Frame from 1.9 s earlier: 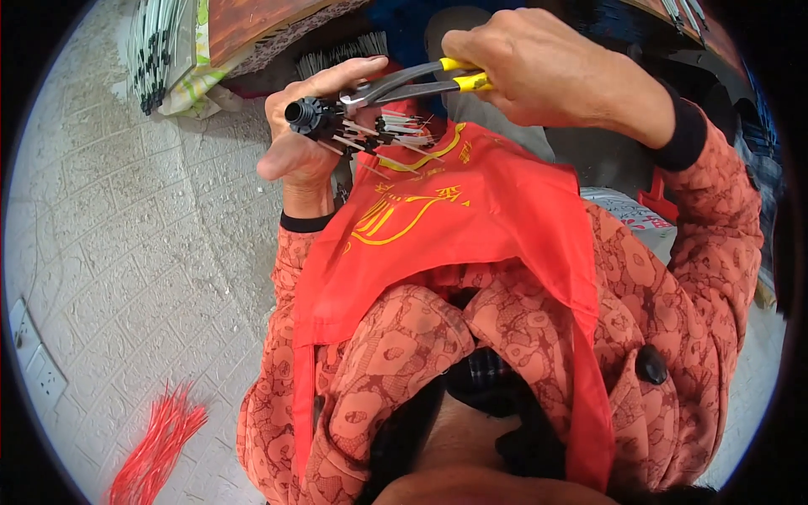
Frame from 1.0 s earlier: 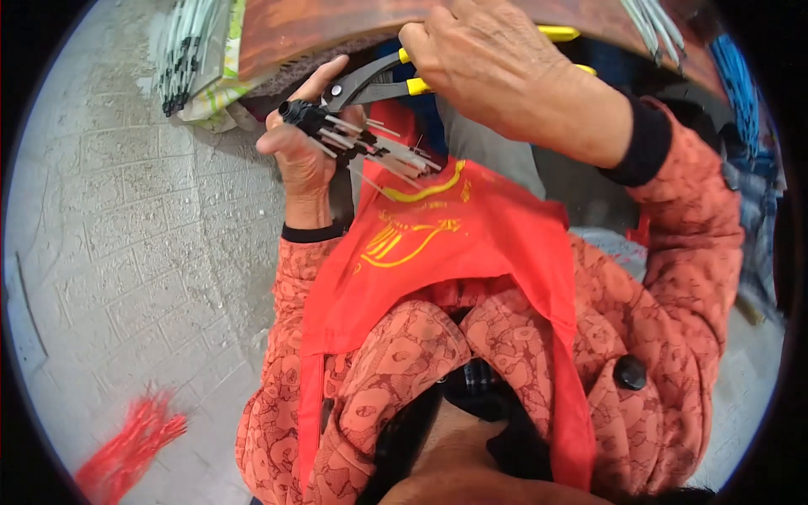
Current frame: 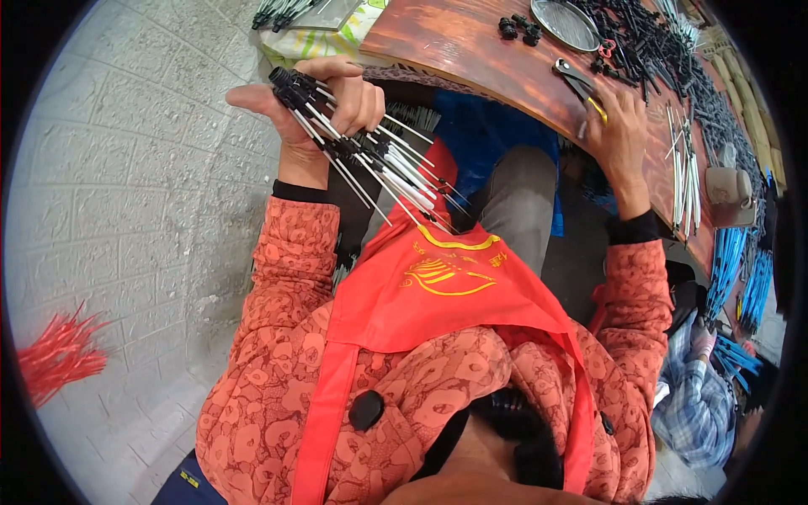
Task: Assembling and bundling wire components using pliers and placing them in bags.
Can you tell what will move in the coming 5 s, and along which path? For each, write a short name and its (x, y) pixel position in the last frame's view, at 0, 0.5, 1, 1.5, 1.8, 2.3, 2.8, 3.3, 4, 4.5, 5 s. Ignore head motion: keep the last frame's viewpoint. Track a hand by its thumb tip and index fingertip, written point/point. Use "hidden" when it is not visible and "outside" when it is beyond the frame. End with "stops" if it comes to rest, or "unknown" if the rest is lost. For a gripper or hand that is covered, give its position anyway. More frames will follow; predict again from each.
yellow-handled pliers: (588, 97) (617, 102) (617, 102) (601, 116) (594, 121) (593, 118) (552, 140) (573, 140) (552, 142) (541, 136) (542, 146)
white umbrella rib assembly with black hub: (364, 145) (378, 127) (411, 143) (466, 166) (456, 163) (453, 165) (449, 157) (456, 160) (449, 169) (449, 170) (453, 182)
left hand: (218, 111)/(358, 60) (238, 57)/(415, 24) (286, 42)/(433, 29) (393, 53)/(491, 61) (362, 71)/(505, 72) (339, 64)/(500, 68) (330, 47)/(494, 40) (422, 41)/(479, 24) (403, 87)/(473, 53) (350, 79)/(482, 53) (372, 99)/(488, 78)
right hand: (589, 104)/(597, 90) (404, 77)/(399, 61) (435, 94)/(442, 82) (518, 137)/(528, 114) (581, 124)/(596, 98) (591, 112)/(592, 100) (543, 157)/(545, 124) (564, 139)/(580, 91) (565, 140)/(581, 122) (550, 126)/(563, 126) (557, 129)/(571, 134)

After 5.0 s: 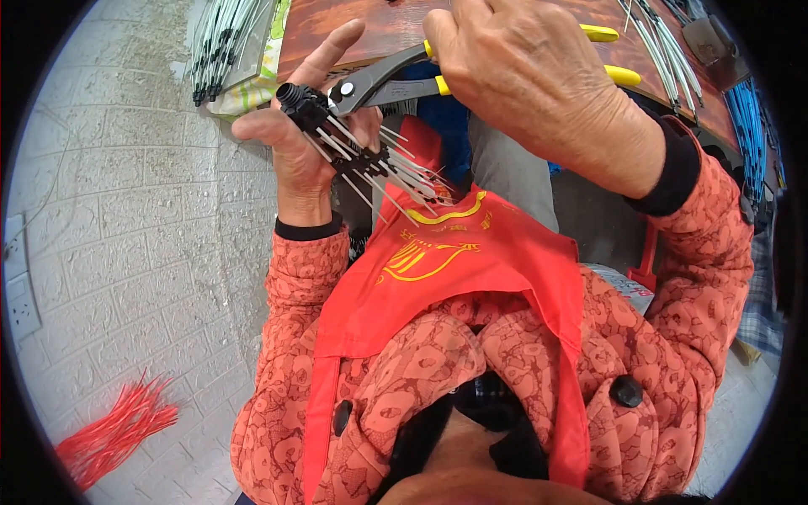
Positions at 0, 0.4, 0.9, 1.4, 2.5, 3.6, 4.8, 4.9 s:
yellow-handled pliers: (439, 69) (436, 69) (439, 18) outside (572, 12) stops
white umbrella rib assembly with black hub: (361, 162) (357, 161) (319, 171) (285, 177) (301, 145) (411, 11) (410, 121) (413, 130)
left hand: (214, 150)/(361, 37) (207, 142)/(352, 37) (170, 191)/(286, 34) (138, 202)/(209, 66) (140, 153)/(193, 72) unknown
right hand: (458, 40)/(475, 35) (469, 11)/(516, 30) (439, 14)/(472, 0) outside unknown

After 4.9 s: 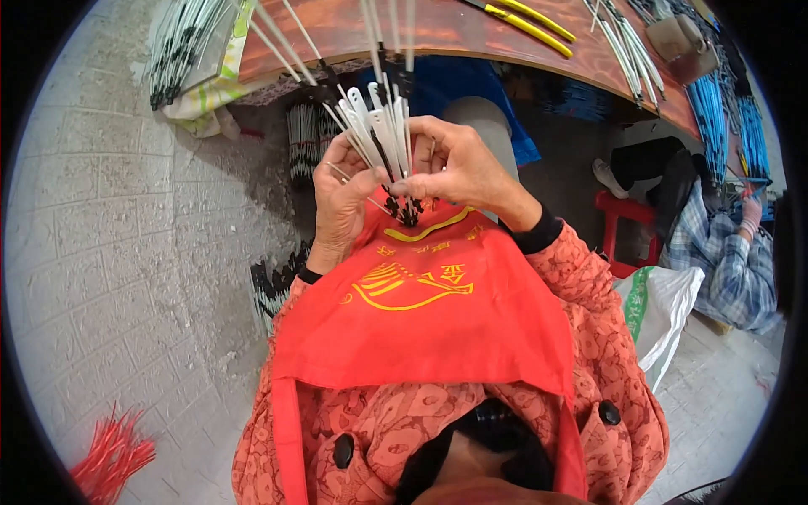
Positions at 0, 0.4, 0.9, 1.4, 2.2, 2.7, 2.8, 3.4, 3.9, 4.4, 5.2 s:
white umbrella rib assembly with black hub: (379, 133) (363, 174) (352, 171) (363, 176) (368, 191) (378, 185) (379, 182) (380, 186) (381, 184) (402, 170) (404, 180)
left hand: (377, 170)/(370, 131) (363, 190)/(365, 154) (351, 181)/(350, 156) (363, 195)/(360, 182) (377, 204)/(373, 182) (373, 196)/(368, 172) (376, 192)/(369, 168) (377, 188)/(379, 168) (366, 159)/(378, 161) (400, 161)/(398, 156) (399, 173)/(395, 170)
right hand: (404, 188)/(393, 134) (404, 211)/(387, 152) (387, 208)/(379, 157) (393, 212)/(377, 152) (408, 214)/(405, 200) (404, 203)/(391, 185) (398, 202)/(392, 184) (391, 207)/(395, 196) (395, 215)/(401, 206) (420, 172)/(419, 161) (419, 161)/(412, 166)

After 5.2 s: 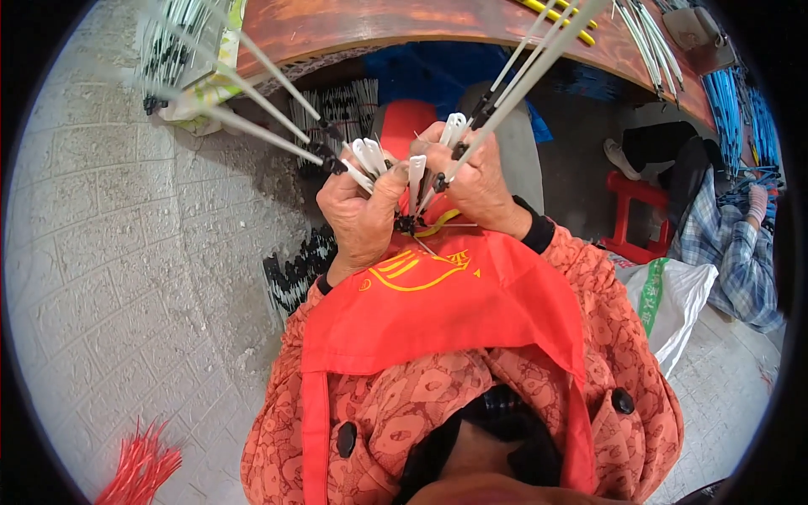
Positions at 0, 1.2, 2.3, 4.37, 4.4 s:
white umbrella rib assembly with black hub: (407, 174) (405, 154) (417, 137) (396, 200) (396, 198)
black plastic notched tube: hidden hidden outside (376, 165) (376, 164)
left hand: (401, 168)/(398, 164) (388, 153)/(384, 135) outside (366, 169)/(380, 158) (366, 170)/(381, 158)
right hand: (421, 154)/(414, 159) (409, 166)/(406, 157) (426, 142)/(418, 133) (409, 198)/(404, 189) (410, 198)/(404, 188)

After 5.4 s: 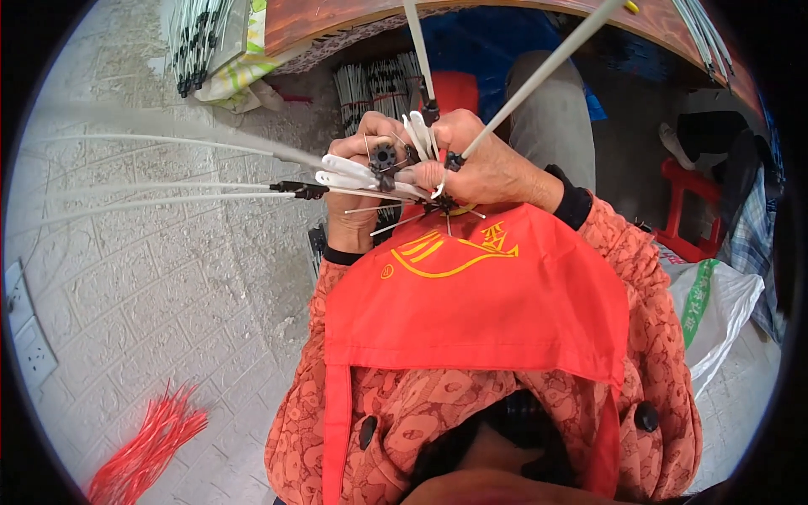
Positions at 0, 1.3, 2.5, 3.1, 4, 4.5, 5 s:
white umbrella rib assembly with black hub: (398, 179) (400, 166) (401, 171) (395, 180) (401, 178) (410, 162) (423, 175)
black plastic notched tube: (383, 158) (395, 143) (396, 151) (389, 165) (399, 161) (407, 141) (417, 152)
left hand: (373, 157)/(389, 145) (397, 172)/(380, 138) (398, 162)/(390, 140) (396, 182)/(388, 149) (403, 176)/(392, 150) (408, 161)/(396, 137) (340, 189)/(359, 94)
right hand: (404, 179)/(414, 168) (421, 161)/(413, 147) (422, 164)/(421, 140) (426, 172)/(421, 153) (425, 183)/(442, 161) (421, 159)/(441, 147) (432, 167)/(445, 143)

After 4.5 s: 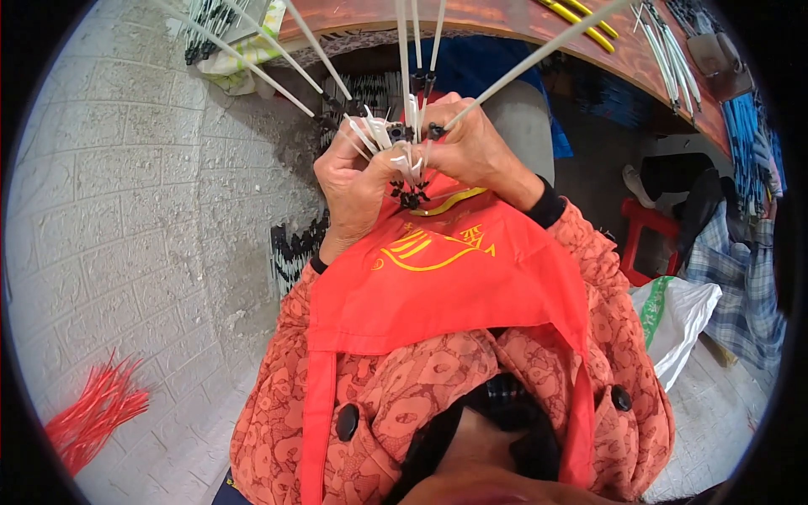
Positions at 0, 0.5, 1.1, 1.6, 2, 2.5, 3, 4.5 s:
white umbrella rib assembly with black hub: (398, 151) (409, 163) (404, 167) (397, 171) (392, 175) (400, 169) stops
black plastic notched tube: (399, 133) (407, 142) (397, 149) (389, 154) (386, 157) (395, 150) stops
left hand: (398, 149)/(390, 127) (336, 158)/(362, 85) (385, 162)/(390, 125) (381, 175)/(381, 137) (383, 172)/(377, 143) (391, 161)/(373, 146) (380, 160)/(369, 144) (378, 161)/(373, 138)
right hand: (407, 151)/(427, 143) (419, 156)/(432, 139) (419, 167)/(426, 145) (407, 171)/(418, 152) (406, 176)/(410, 157) (413, 165)/(431, 152) (406, 174)/(418, 156) (412, 161)/(418, 149)

